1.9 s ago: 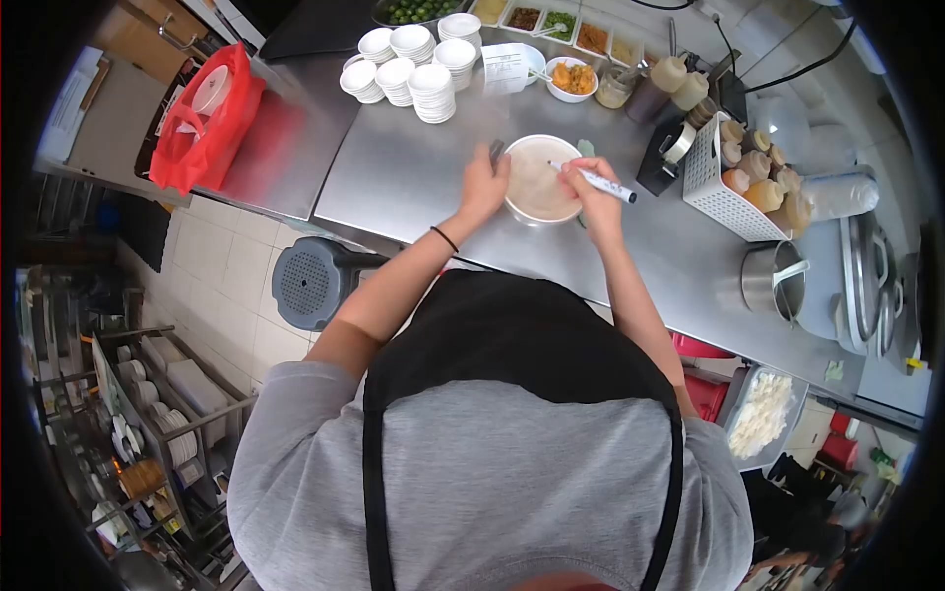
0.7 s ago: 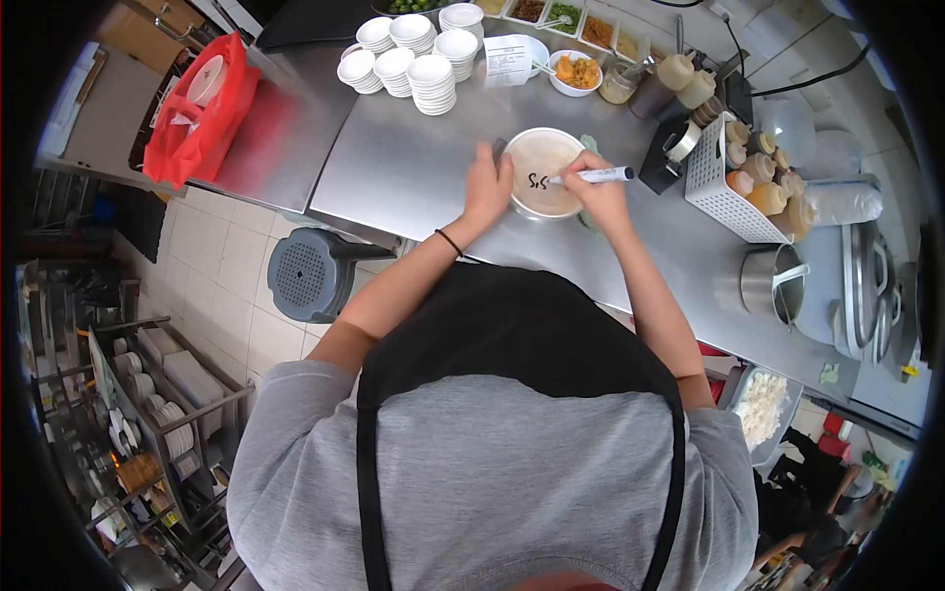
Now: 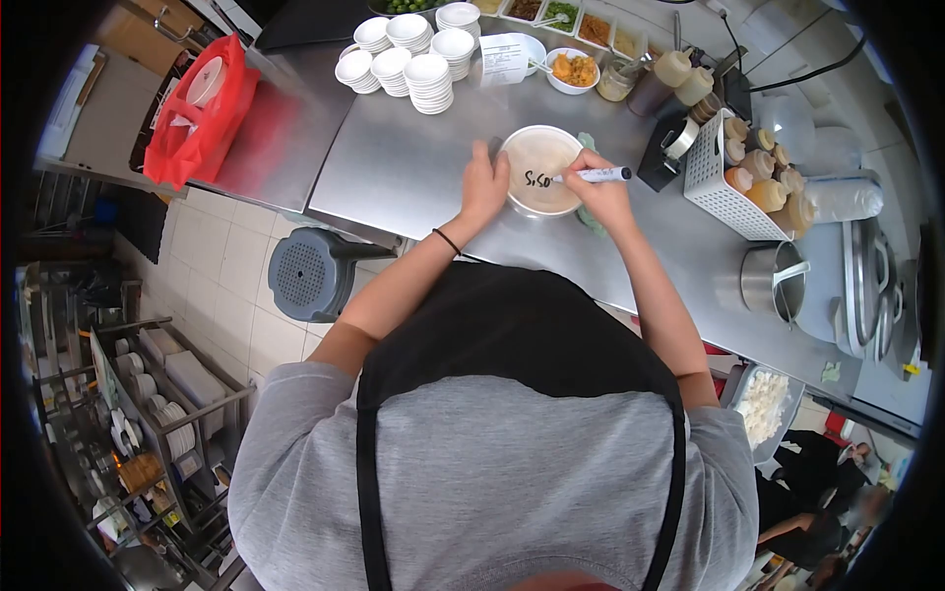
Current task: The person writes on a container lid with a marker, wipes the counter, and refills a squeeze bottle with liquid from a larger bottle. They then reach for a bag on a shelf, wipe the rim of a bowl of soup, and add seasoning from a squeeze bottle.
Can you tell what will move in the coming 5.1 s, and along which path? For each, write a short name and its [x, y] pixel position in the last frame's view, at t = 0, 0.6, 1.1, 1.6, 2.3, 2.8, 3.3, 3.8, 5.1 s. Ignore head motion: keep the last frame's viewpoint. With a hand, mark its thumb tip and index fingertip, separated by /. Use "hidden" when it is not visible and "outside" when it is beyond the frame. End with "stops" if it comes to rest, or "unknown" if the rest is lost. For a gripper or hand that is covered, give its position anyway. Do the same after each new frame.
white paper container with lid: [542, 170] [542, 171] [543, 170] [544, 170] [553, 170] [548, 169] [546, 169] [563, 169] [563, 169]
white marker pen: [595, 174] [594, 176] [601, 172] [607, 172] [625, 144] [601, 171] [602, 170] [639, 144] [685, 100]
black marker cap: [495, 145] [495, 145] [494, 146] [496, 146] [533, 147] [512, 144] [512, 145] [557, 148] [646, 100]
left hand: [504, 150]/[492, 148] [505, 150]/[491, 151] [505, 151]/[491, 150] [505, 149]/[492, 145] [537, 149]/[526, 138] [516, 148]/[512, 136] [517, 149]/[514, 137] [569, 158]/[566, 140] [466, 164]/[456, 152]
right hand: [565, 169]/[574, 174] [564, 172]/[572, 176] [571, 169]/[580, 172] [576, 172]/[585, 176] [601, 122]/[606, 136] [571, 162]/[582, 171] [570, 164]/[580, 172] [612, 120]/[617, 138] [674, 82]/[674, 92]

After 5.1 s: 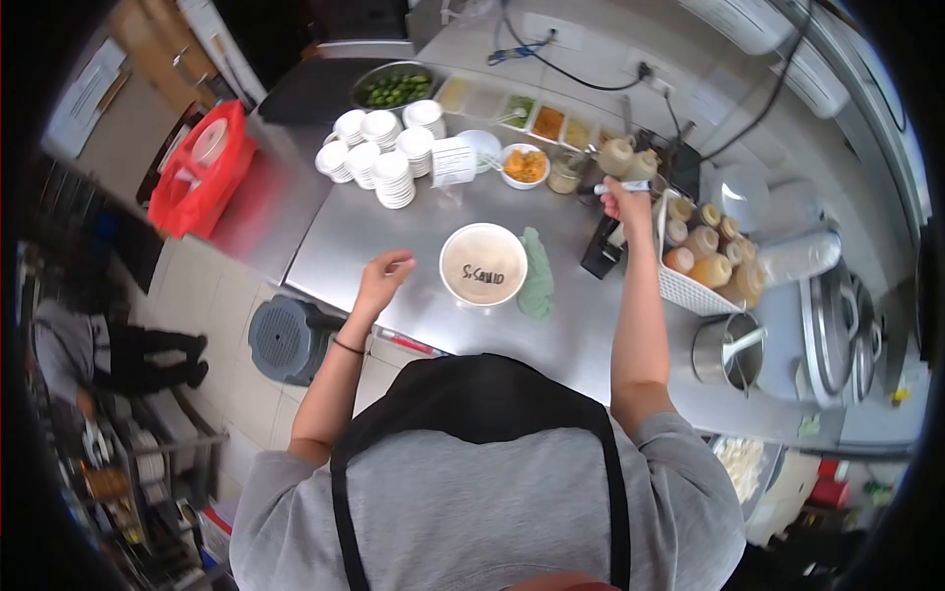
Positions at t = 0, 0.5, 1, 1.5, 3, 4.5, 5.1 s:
white paper container with lid: [483, 266] [476, 265] [336, 235] [184, 132] [201, 127] stops
white marker pen: [622, 188] [555, 201] stops
black marker cap: [588, 191] [529, 196] stops
green cloth: [534, 275] [534, 275] [534, 275] hidden [616, 322] [436, 249] [467, 265]
left hand: [410, 260]/[405, 248] [454, 275]/[456, 260] [306, 243]/[319, 226] [180, 249]/[188, 244] [439, 183]/[438, 177] [401, 163]/[421, 168] [382, 202]/[394, 199]
right hand: [607, 173]/[609, 182] [559, 203]/[560, 202] [389, 237]/[385, 225] [205, 113]/[209, 115] [615, 336]/[623, 329] [439, 275]/[437, 256] [680, 415]/[692, 416]

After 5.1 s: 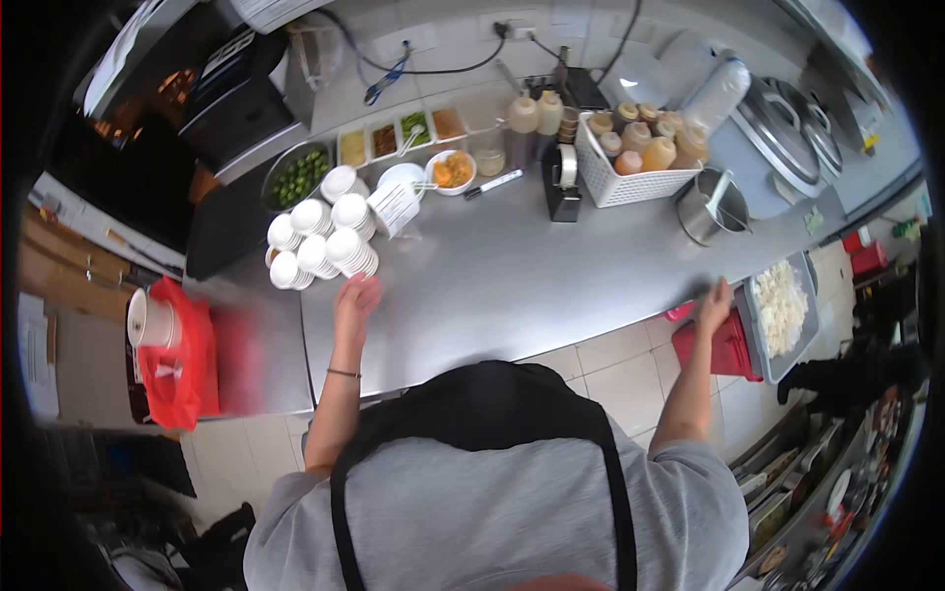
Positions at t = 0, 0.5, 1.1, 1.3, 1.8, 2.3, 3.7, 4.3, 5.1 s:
green cloth: [462, 282] [482, 279] [675, 354] [652, 329] [593, 275] [692, 271] [748, 242] [528, 290] [479, 271]
black tape dispenser: [563, 182] [563, 182] [563, 182] [563, 182] [563, 182] [563, 182] [592, 169] [575, 169] [575, 169]
left hand: [358, 278]/[365, 270] [420, 271]/[428, 267] [525, 273]/[531, 276] [536, 273]/[541, 276] [526, 255]/[530, 253] [539, 236]/[531, 221] [582, 204]/[554, 184] [480, 270]/[475, 262] [454, 293]/[454, 288]
right hand: [711, 283]/[721, 277] [494, 305]/[495, 280] [682, 354]/[687, 349] [653, 348]/[661, 338] [573, 307]/[588, 289] [674, 274]/[686, 264] [737, 239]/[750, 233] [535, 315]/[527, 285] [489, 297]/[485, 270]

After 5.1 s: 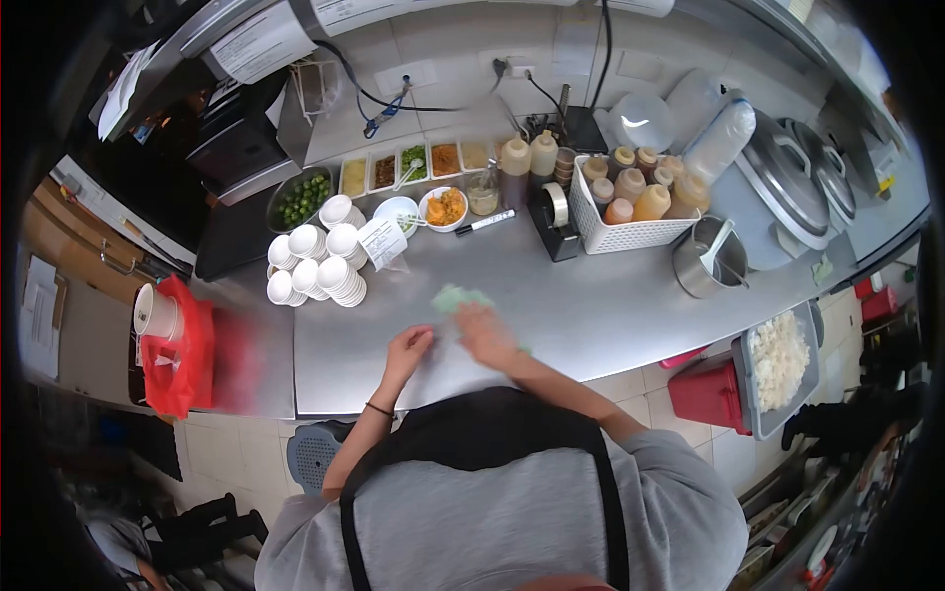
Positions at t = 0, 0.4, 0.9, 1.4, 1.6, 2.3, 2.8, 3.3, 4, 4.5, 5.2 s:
green cloth: [464, 307] [679, 300] [581, 302] [581, 302] [581, 302] [581, 302] [581, 302] [581, 302] [527, 244] [537, 233] [517, 315]
squeeze bottle with pale cap: [542, 158] [542, 158] [542, 158] [549, 142] [610, 122] hidden hidden hidden hidden hidden hidden
amber squeeze bottle with dark sauce: hidden hidden hidden hidden hidden [624, 213] [544, 256] [519, 259] [516, 257] [516, 246] [456, 268]
squeeze bottle cap: hidden hidden hidden hidden hidden [651, 199] [558, 230] [523, 239] [515, 233] [508, 228] [450, 251]
left hand: [428, 331]/[430, 325] [455, 325]/[456, 320] [436, 331]/[437, 327] [407, 343]/[410, 339] [412, 339]/[415, 335] [429, 338]/[431, 333] [425, 341]/[428, 336] [427, 339]/[430, 333] [528, 263]/[513, 221] [527, 246]/[513, 221] [466, 273]/[445, 232]
right hand: [464, 337]/[462, 310] [666, 317]/[676, 304] [577, 213]/[584, 196] [541, 143]/[565, 115] [602, 115]/[647, 102] [635, 201]/[674, 181] [542, 246]/[565, 207] [535, 262]/[555, 227] [528, 233]/[534, 216] [541, 255]/[539, 231] [550, 227]/[548, 220]

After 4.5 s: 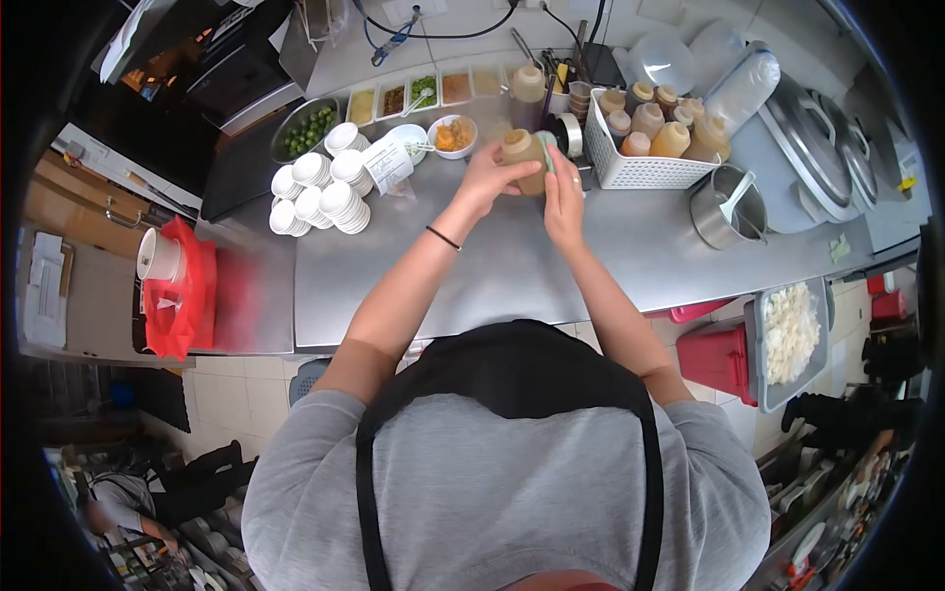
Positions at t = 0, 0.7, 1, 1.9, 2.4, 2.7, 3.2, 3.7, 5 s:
green cloth: [548, 152] [525, 243] [525, 243] [525, 243] [525, 243] [592, 254] [604, 244] stops
amber squeeze bottle with dark sauce: [524, 163] [461, 188] [460, 189] [459, 186] [460, 188] [461, 186] [471, 216] [449, 239] [401, 233]
squeeze bottle cap: [517, 143] [456, 171] [457, 174] [455, 174] [454, 173] [454, 166] [464, 192] [443, 205] [456, 208]
left hand: [537, 162]/[523, 140] [472, 193]/[452, 151] [472, 199]/[451, 159] [468, 192]/[450, 156] [468, 196]/[453, 153] [471, 186]/[458, 158] [485, 207]/[461, 179] [463, 230]/[443, 195] [418, 235]/[397, 203]
right hand: [551, 173]/[550, 150] [562, 152]/[561, 145] [557, 77]/[554, 78] [553, 68]/[553, 67] [536, 199]/[531, 190] [605, 262]/[596, 246] [620, 233]/[624, 213] [416, 221]/[438, 193] [455, 222]/[441, 205]

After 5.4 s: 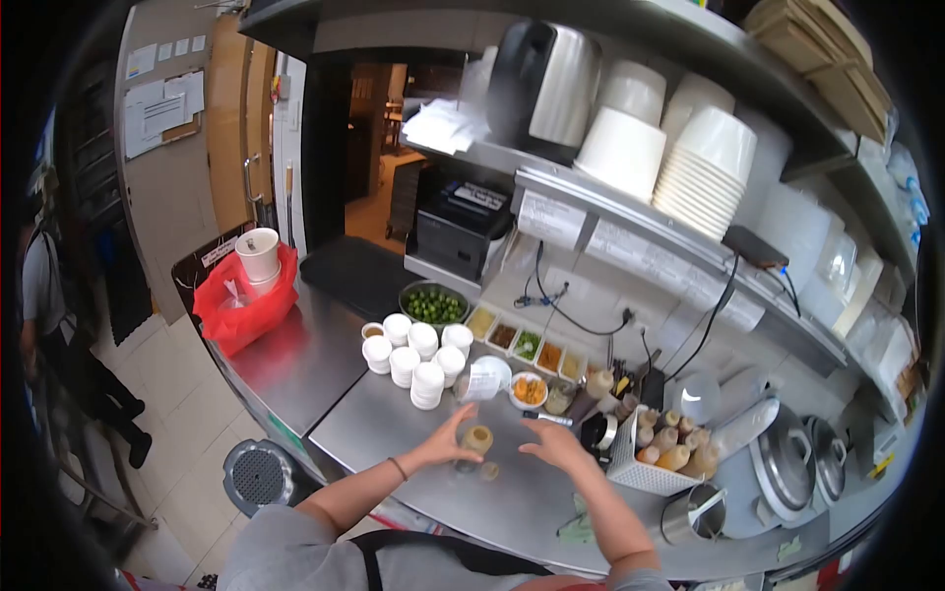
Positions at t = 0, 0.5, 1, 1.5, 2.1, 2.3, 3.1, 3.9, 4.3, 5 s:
large soy sauce bottle with red cap: hidden hidden outside outside outside outside hidden outside [471, 297] [406, 432]
left hand: [479, 455]/[471, 403] [327, 402]/[316, 383] [311, 391]/[304, 374] [311, 391]/[305, 374] [311, 393]/[304, 376] [310, 393]/[304, 376] [308, 388]/[303, 373] [308, 390]/[304, 376] [300, 326]/[317, 300] [415, 436]/[416, 391]
right hand: [522, 445]/[524, 416] [542, 131]/[544, 104] outside unknown

